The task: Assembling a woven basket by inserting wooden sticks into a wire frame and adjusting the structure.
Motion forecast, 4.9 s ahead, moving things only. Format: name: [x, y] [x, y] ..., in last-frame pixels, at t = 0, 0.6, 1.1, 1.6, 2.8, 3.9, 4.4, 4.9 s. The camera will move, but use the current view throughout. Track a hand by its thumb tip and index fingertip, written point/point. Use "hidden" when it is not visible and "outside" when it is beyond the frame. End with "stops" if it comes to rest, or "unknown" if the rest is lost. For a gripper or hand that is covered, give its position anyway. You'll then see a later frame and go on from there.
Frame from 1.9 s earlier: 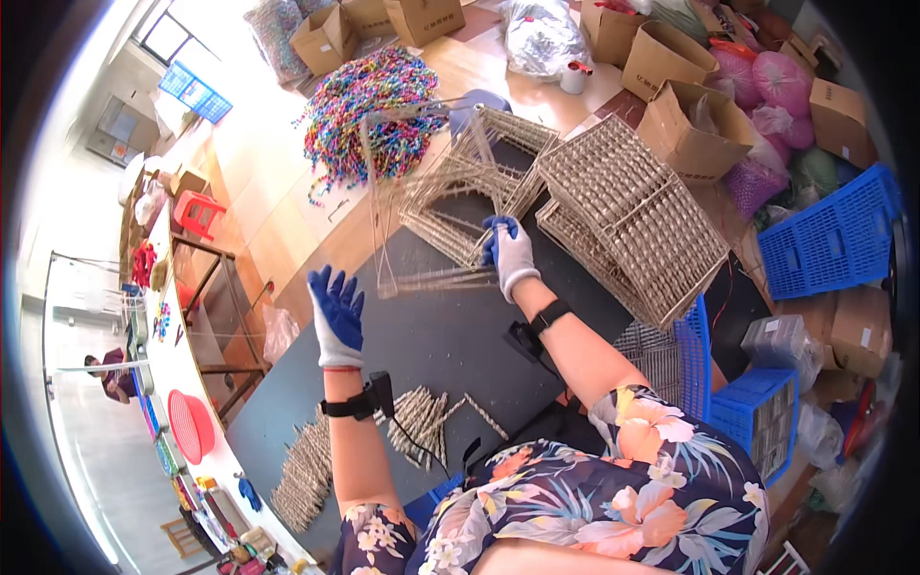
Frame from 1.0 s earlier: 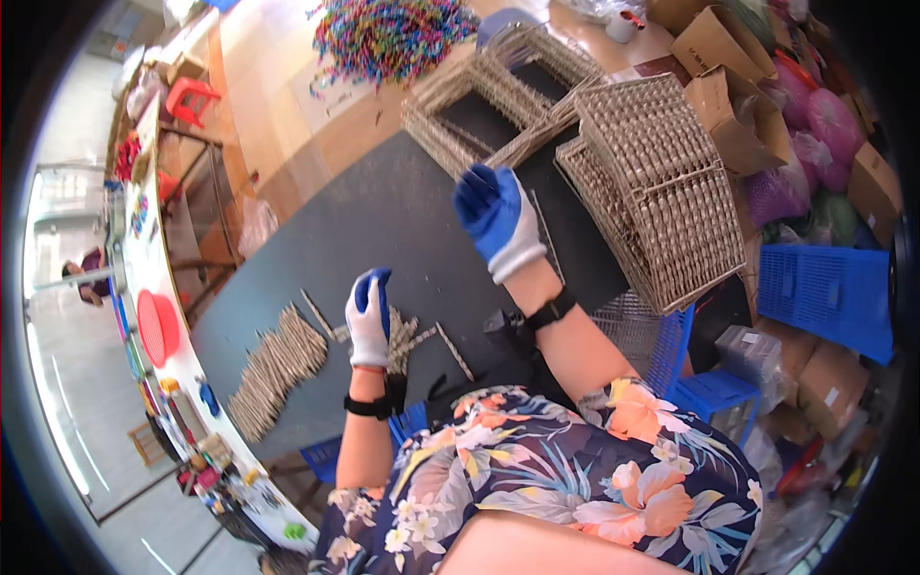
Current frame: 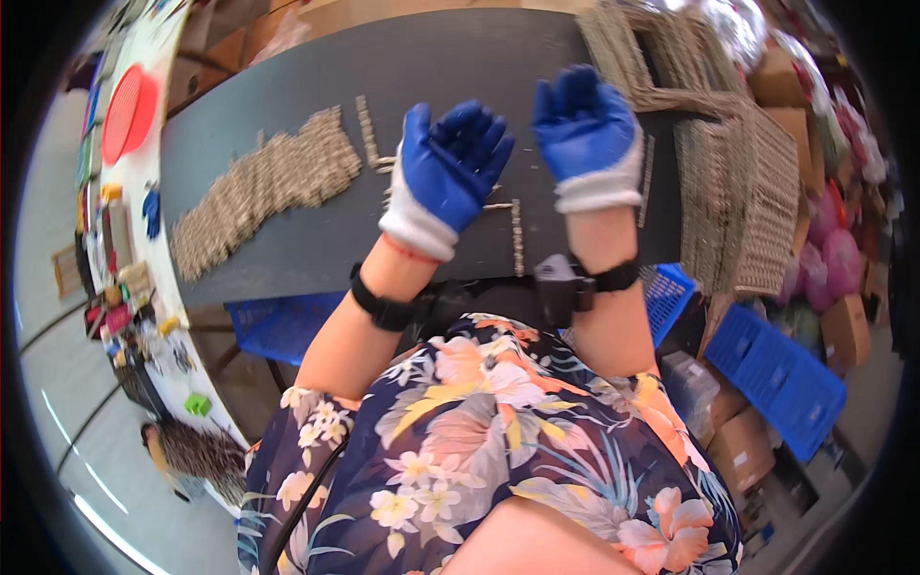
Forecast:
thin long stick: [647, 181] [647, 181] [660, 183] [643, 146] hidden hidden hidden hidden
single twisted stick: [517, 237] [517, 237] [517, 237] [517, 237] [488, 252] hidden hidden hidden
small pile of twisted sticks: [437, 200] [437, 200] [437, 200] [437, 200] [436, 200] [428, 144] [355, 134] [344, 163]
left hand: [422, 108]/[468, 110] [330, 156]/[348, 153] [368, 243]/[359, 238] [424, 228]/[416, 221] [388, 160]/[373, 143] [423, 150]/[400, 154] [355, 152]/[342, 132] [350, 180]/[348, 147]
right hand: [607, 88]/[596, 76] [570, 187]/[566, 186] [638, 199]/[646, 209] [627, 167]/[631, 172] [478, 257]/[487, 268] [429, 138]/[445, 156] [364, 135]/[389, 138] [355, 164]/[380, 164]

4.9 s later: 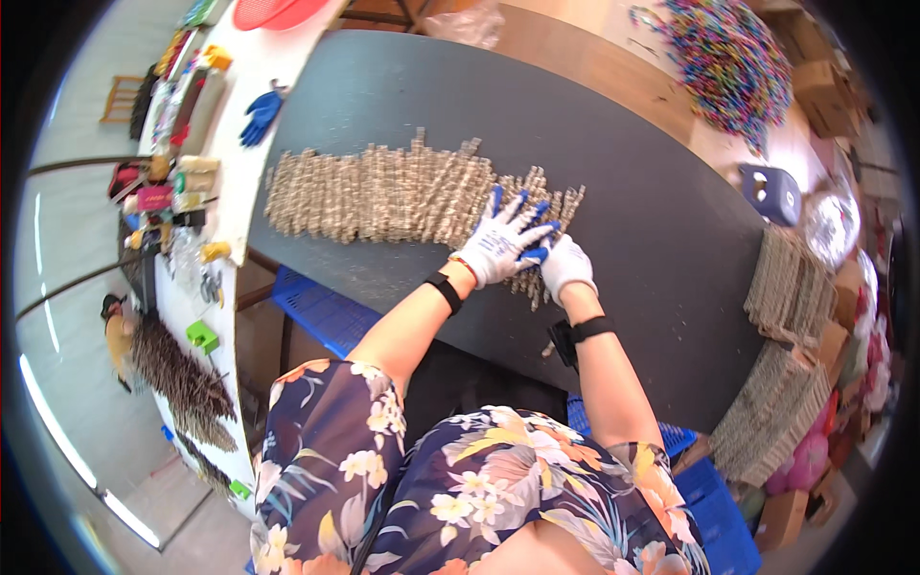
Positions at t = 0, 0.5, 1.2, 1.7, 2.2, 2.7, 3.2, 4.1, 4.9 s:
small pile of twisted sticks: [535, 230] [483, 229] [480, 226] hidden hidden hidden hidden hidden hidden
long row of twisted sticks: [381, 194] [352, 190] [379, 195] [411, 205] stops
bunch of wire frame panels: [783, 417] [783, 417] [783, 417] [783, 417] [783, 408] [794, 431] [740, 405] [682, 370] [644, 340]
left hand: [538, 255]/[554, 223] [479, 260]/[495, 216] [495, 257]/[494, 205] [600, 297]/[618, 259] [780, 395]/[771, 391] [782, 403]/[775, 411] [684, 347]/[678, 306] [609, 337]/[606, 297] [558, 317]/[557, 306]
right hand: [544, 237]/[558, 246] [489, 233]/[506, 249] [603, 281]/[596, 290] [779, 432]/[787, 436] [790, 418]/[788, 417] [801, 440]/[805, 444] [751, 443]/[774, 431] [688, 393]/[707, 371] [676, 315]/[692, 284]

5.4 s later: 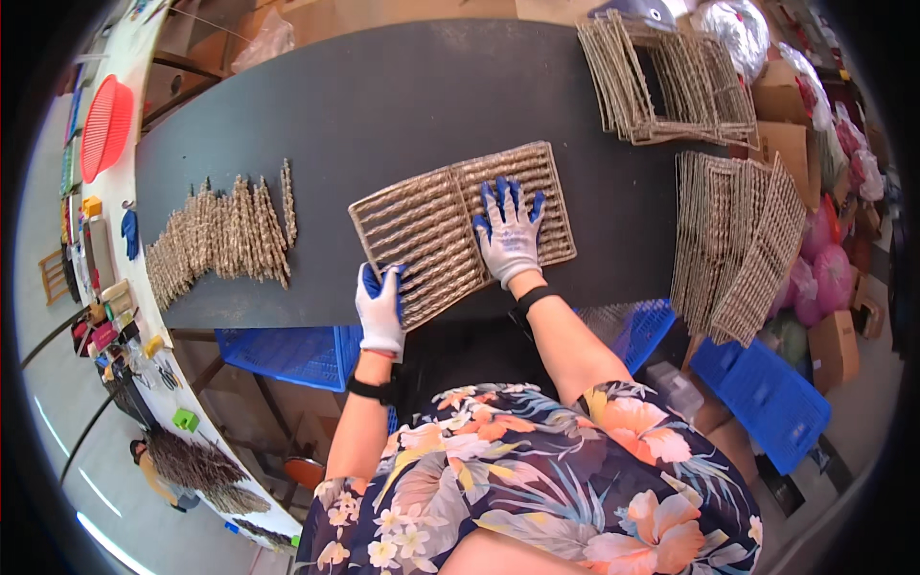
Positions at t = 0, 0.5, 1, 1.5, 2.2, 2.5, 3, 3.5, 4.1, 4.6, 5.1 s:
bunch of wire frame panels: [463, 230] [461, 222] [460, 216] [475, 232] [474, 238] [465, 231] [487, 222] [505, 237] [654, 189] [654, 217] [654, 232]
second bundle of twisted sticks: hidden hidden hidden hidden hidden hidden hidden hidden [681, 190] [643, 232] [649, 246]
left hand: [392, 266]/[387, 259] [378, 256]/[374, 252] [379, 251]/[368, 245] [418, 315]/[405, 306] [373, 280]/[360, 274] [378, 279]/[374, 266] [468, 286]/[464, 245] [482, 216]/[489, 172] [477, 254]/[487, 175] [481, 255]/[489, 177] [487, 251]/[495, 182]
right hand: [477, 221]/[485, 185] [483, 203]/[488, 166] [477, 201]/[472, 169] [482, 238]/[489, 199] [496, 216]/[495, 197] [452, 221]/[445, 236] [487, 205]/[450, 221] [495, 223]/[456, 240] [642, 181]/[618, 192] [638, 228]/[603, 230] [658, 230]/[624, 237]

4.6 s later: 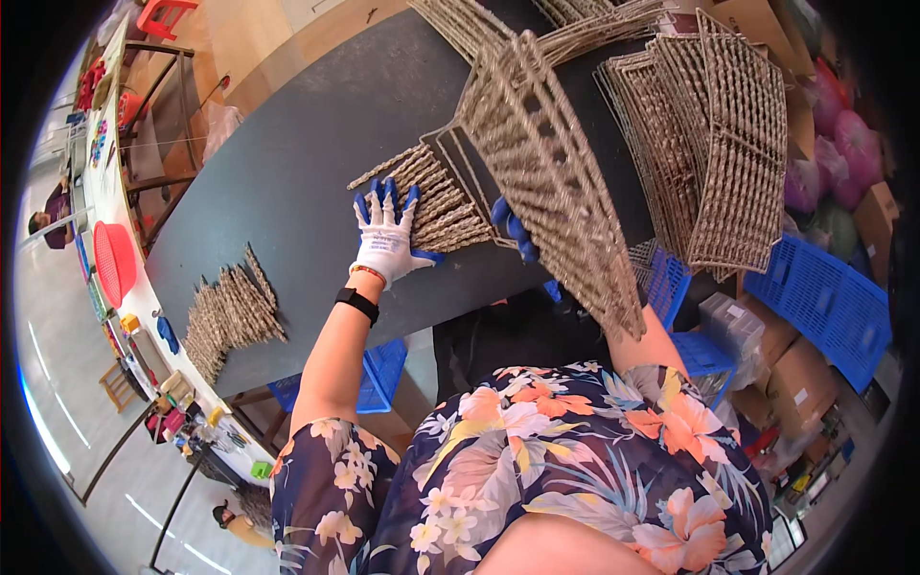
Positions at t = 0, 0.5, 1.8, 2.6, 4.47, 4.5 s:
bunch of wire frame panels: [525, 172] [537, 187] [564, 227] [600, 251] [418, 216] [416, 215]
first bundle of twisted sticks: [428, 204] [423, 201] [280, 266] [275, 280] stops
loose twisted stick: hidden hidden [401, 199] [428, 176] hidden hidden
second bundle of twisted sticks: [553, 187] [562, 201] [613, 203] [645, 230] [465, 198] [461, 198]
left hand: [433, 262]/[410, 187] [437, 256]/[418, 189] [333, 232]/[283, 246] [434, 181]/[413, 171] [333, 231]/[347, 249] [331, 231]/[345, 249]
right hand: [541, 186]/[505, 204] [563, 179]/[530, 202] [561, 224]/[530, 246] [604, 242]/[559, 257] [526, 228]/[538, 200] [501, 226]/[511, 194]

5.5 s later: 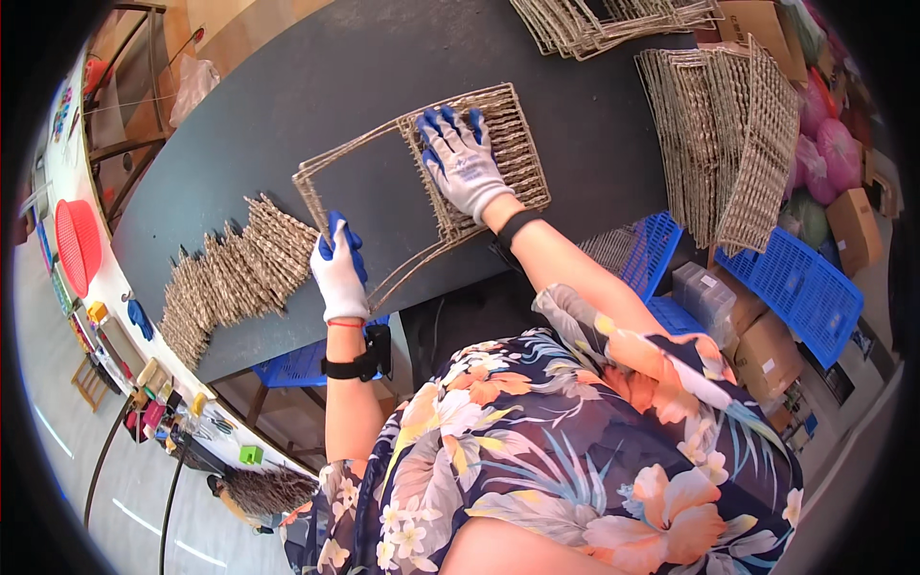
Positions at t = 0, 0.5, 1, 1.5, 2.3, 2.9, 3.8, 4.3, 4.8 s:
bunch of wire frame panels: [427, 184] [430, 194] [425, 195] [444, 205] [416, 180] [415, 191] [410, 190] [402, 181] [399, 190]
second bundle of twisted sticks: [486, 158] [478, 160] [478, 160] [489, 158] [470, 156] [473, 164] [464, 168] [462, 156] [465, 151]
left hand: [336, 218]/[348, 230] [354, 250]/[365, 256] [324, 235]/[338, 246] [416, 284]/[408, 278] [397, 181]/[384, 178] [404, 150]/[407, 149] [398, 148]/[381, 151] [388, 136]/[368, 145] [491, 340]/[485, 308]
right hand: [429, 161]/[424, 121] [429, 169]/[414, 137] [426, 172]/[412, 143] [437, 171]/[416, 146] [422, 171]/[409, 144] [423, 174]/[413, 147] [425, 161]/[410, 139] [412, 192]/[418, 173] [414, 177]/[398, 193]

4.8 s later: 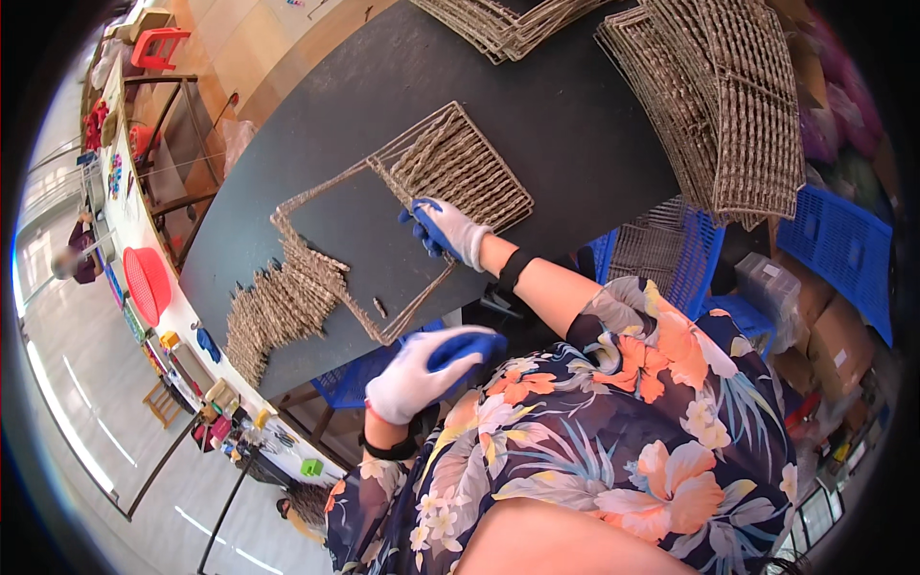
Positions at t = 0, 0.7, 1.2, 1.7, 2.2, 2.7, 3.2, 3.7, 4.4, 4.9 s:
bunch of wire frame panels: [402, 218] [397, 218] [404, 213] [564, 112] [558, 116] [519, 123] [529, 137] [539, 135] [630, 149] [678, 205]
second bundle of twisted sticks: [457, 172] [455, 171] [454, 166] [456, 169] [457, 167] [456, 177] [455, 187] [457, 192] [466, 187] [472, 184]
left hand: [473, 349]/[470, 319] [451, 220]/[439, 179] [435, 198]/[432, 158] [462, 226]/[435, 153] [467, 223]/[443, 153] unknown
right hand: [412, 205]/[403, 221] [407, 205]/[395, 222] [418, 204]/[403, 213] [546, 119]/[513, 150] [548, 128]/[514, 157] [514, 137]/[490, 159] [508, 147]/[483, 173] [515, 146]/[485, 171] [604, 158]/[570, 186] [668, 225]/[629, 250]

